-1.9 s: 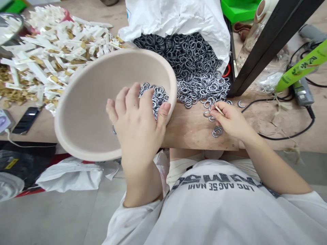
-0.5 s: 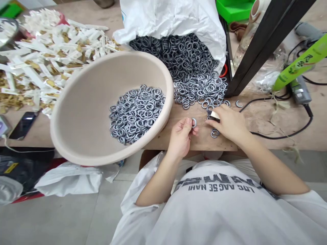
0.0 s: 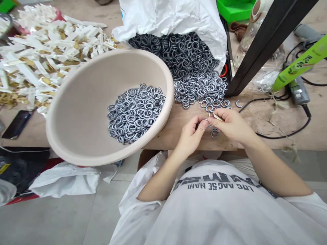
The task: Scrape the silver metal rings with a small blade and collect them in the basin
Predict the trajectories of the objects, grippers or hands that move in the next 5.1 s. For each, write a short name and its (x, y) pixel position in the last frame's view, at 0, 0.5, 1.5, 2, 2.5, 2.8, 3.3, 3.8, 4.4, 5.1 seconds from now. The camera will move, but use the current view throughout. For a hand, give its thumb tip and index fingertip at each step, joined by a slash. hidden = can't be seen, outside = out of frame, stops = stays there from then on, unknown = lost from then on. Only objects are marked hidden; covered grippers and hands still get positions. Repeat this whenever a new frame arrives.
small blade with cream handle: (217, 117) (219, 117) (212, 128) (212, 119) (212, 113) (214, 120) (215, 120) (209, 121) (210, 116) (205, 129)
handful of silver metal rings: (208, 123) (208, 129) (206, 125) (215, 135) (196, 132) (200, 129) (204, 128) (207, 133) (197, 128) (200, 133)
left hand: (207, 120)/(208, 122) (209, 121)/(208, 136) (209, 123)/(200, 137) (215, 132)/(206, 145) (200, 128)/(202, 122) (200, 118)/(205, 124) (204, 120)/(205, 128) (206, 125)/(204, 138) (194, 116)/(199, 122) (199, 116)/(200, 131)
right hand: (206, 118)/(214, 124) (208, 121)/(210, 119) (209, 131)/(216, 137) (217, 110)/(219, 120) (213, 114)/(215, 114) (204, 122)/(204, 123) (205, 123)/(205, 120) (210, 121)/(215, 131) (199, 116)/(204, 123) (202, 134)/(212, 138)

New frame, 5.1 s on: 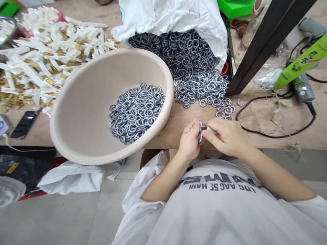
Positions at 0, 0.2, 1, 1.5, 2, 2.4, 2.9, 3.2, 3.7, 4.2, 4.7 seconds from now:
small blade with cream handle: (205, 128) (205, 129) (208, 118) (214, 125) (208, 127) (205, 130) (212, 105) (212, 97) (219, 113) (207, 128) (205, 104)
handful of silver metal rings: (200, 132) (201, 133) (192, 130) (203, 130) (199, 130) (201, 133) (196, 132) (192, 129) (204, 129) (204, 131) (191, 131)
left hand: (200, 115)/(201, 130) (202, 117)/(200, 130) (191, 116)/(197, 123) (207, 120)/(205, 127) (199, 116)/(201, 129) (202, 118)/(201, 130) (197, 118)/(197, 131) (194, 119)/(197, 118) (206, 118)/(206, 129) (204, 118)/(203, 129) (193, 119)/(195, 118)
right hand: (203, 133)/(213, 138) (202, 134)/(212, 139) (199, 120)/(198, 118) (203, 130)/(207, 124) (205, 129)/(210, 132) (202, 135)/(213, 140) (202, 109)/(208, 105) (210, 99)/(213, 98) (204, 117)/(211, 119) (203, 133)/(210, 138) (206, 107)/(208, 106)

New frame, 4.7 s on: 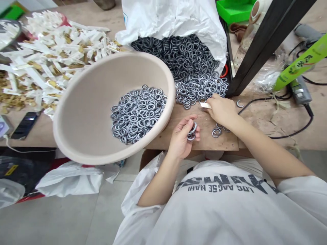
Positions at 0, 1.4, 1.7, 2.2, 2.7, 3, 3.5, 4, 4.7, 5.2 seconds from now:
small blade with cream handle: (205, 105) (209, 130) (217, 103) (215, 116) (221, 119) (214, 125) (213, 109) (212, 98) (223, 118) (215, 126)
handful of silver metal rings: (192, 131) (204, 132) (203, 133) (200, 131) (207, 127) (203, 127) (206, 129) (191, 126) (210, 131) (209, 130)
left hand: (194, 120)/(195, 118) (203, 120)/(204, 130) (204, 123)/(204, 134) (199, 114)/(206, 122) (209, 117)/(209, 126) (205, 115)/(206, 126) (209, 122)/(208, 133) (196, 119)/(196, 115) (217, 120)/(215, 129) (214, 122)/(210, 130)
right hand: (206, 108)/(208, 107) (208, 134)/(212, 139) (209, 105)/(213, 105) (205, 116)/(205, 120) (210, 122)/(208, 119) (208, 128)/(215, 131) (214, 112)/(223, 123) (209, 101)/(212, 103) (214, 118)/(213, 120) (214, 131)/(219, 136)

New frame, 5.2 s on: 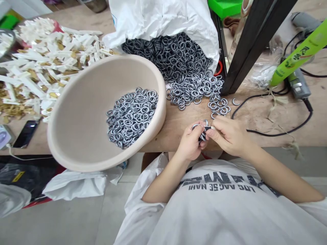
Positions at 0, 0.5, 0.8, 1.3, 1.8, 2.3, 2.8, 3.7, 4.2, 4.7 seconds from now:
small blade with cream handle: (209, 127) (226, 101) (233, 106) (233, 118) (218, 123) (208, 132) (220, 121) (217, 129) (205, 135) (206, 136)
handful of silver metal rings: (202, 131) (103, 118) hidden hidden hidden hidden hidden hidden hidden hidden
handful of silver metal rings: hidden hidden (211, 131) (211, 131) (209, 126) (204, 128) (200, 131) (205, 132) (201, 131) (203, 131)
left hand: (207, 123)/(204, 131) (156, 137)/(155, 129) (151, 116)/(138, 99) (209, 125)/(208, 126) (206, 121)/(207, 133) (203, 118)/(203, 130) (199, 124)/(200, 137) (204, 124)/(206, 136) (199, 120)/(201, 135) (199, 122)/(200, 136)
right hand: (207, 133)/(214, 137) (217, 104)/(224, 105) (227, 108)/(228, 105) (225, 119)/(222, 115) (206, 127)/(208, 122) (205, 138)/(211, 138) (214, 124)/(218, 125) (205, 131)/(203, 128) (204, 139)/(210, 143) (204, 141)/(212, 146)

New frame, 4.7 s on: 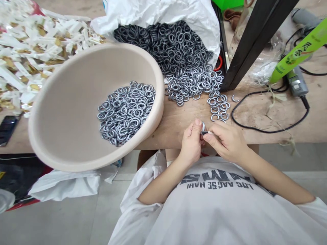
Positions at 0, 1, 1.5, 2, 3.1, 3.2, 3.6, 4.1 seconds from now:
small blade with cream handle: (206, 133) (216, 115) (222, 118) (216, 124) (225, 114) (226, 113) (224, 122) (215, 122)
handful of silver metal rings: (203, 127) (193, 133) (204, 120) (204, 124) (204, 132) (199, 130) (194, 132) (202, 125)
left hand: (199, 118)/(200, 132) (200, 118)/(199, 120) (205, 119)/(208, 121) (204, 120)/(204, 130) (202, 119)/(203, 137) (199, 118)/(199, 136) (197, 117)/(200, 121) (203, 122)/(208, 127)
right hand: (205, 137)/(212, 143) (211, 118)/(213, 115) (211, 117)/(212, 118) (203, 128)/(201, 121) (217, 117)/(222, 126) (220, 117)/(223, 118) (220, 126)/(221, 117) (207, 123)/(201, 124)

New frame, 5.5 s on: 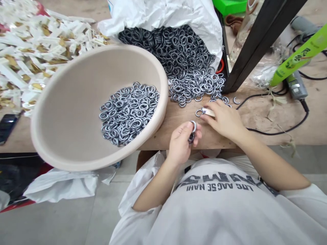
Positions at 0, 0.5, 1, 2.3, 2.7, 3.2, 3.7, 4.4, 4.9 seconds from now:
small blade with cream handle: (208, 112) (209, 120) (212, 125) (215, 118) (227, 123) (221, 124) (213, 130) (213, 112) (213, 104)
handful of silver metal rings: (192, 131) (197, 121) (200, 130) (202, 122) (207, 130) (209, 130) (209, 133) (205, 133) (193, 133)
left hand: (194, 122)/(200, 129) (196, 121)/(200, 125) (199, 120)/(201, 135) (203, 118)/(204, 122) (213, 121)/(209, 128) (210, 118)/(209, 134) (209, 121)/(208, 136) (208, 123)/(205, 137) (197, 122)/(198, 118)
right hand: (203, 115)/(205, 109) (199, 119)/(203, 122) (207, 127)/(209, 131) (207, 119)/(207, 121) (215, 126)/(210, 123) (215, 125)/(216, 129) (210, 134)/(220, 139) (207, 131)/(210, 141) (210, 107)/(211, 102)

